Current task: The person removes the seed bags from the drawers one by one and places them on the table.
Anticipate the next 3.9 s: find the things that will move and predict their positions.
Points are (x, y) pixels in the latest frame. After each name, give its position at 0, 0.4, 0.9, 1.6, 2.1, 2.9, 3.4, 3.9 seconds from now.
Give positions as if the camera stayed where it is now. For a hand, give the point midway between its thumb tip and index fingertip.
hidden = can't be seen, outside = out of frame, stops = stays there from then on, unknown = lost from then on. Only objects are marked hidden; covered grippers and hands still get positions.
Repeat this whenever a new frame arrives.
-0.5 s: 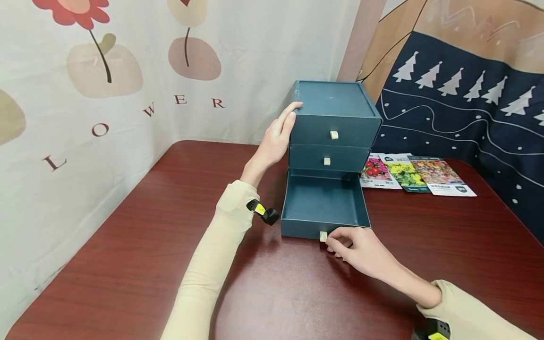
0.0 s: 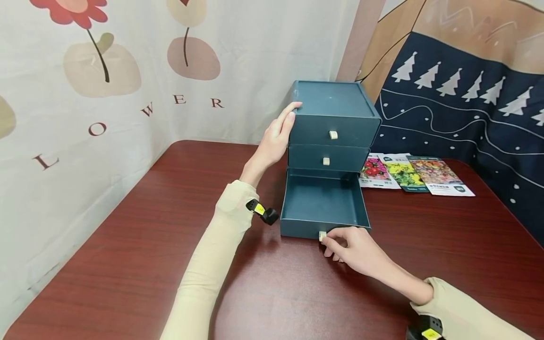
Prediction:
teal drawer with cream pull tab: (325, 208) (324, 207) (326, 204) (326, 200) (325, 197) (323, 194) (323, 191) (323, 187)
right hand: (313, 244) (314, 243) (318, 239) (319, 231) (317, 226) (314, 219) (314, 211) (314, 206)

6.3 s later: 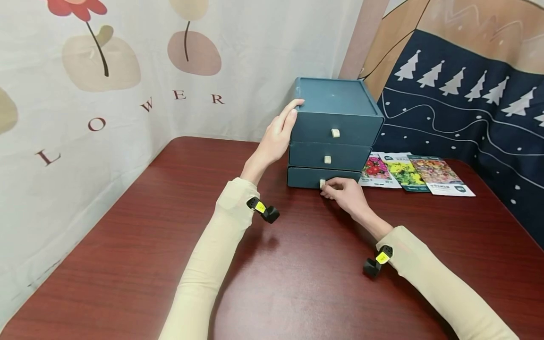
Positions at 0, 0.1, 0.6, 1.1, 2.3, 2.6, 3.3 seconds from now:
right hand: (316, 187) (315, 187) (315, 185) (314, 185) (322, 183) (326, 181) (344, 175)

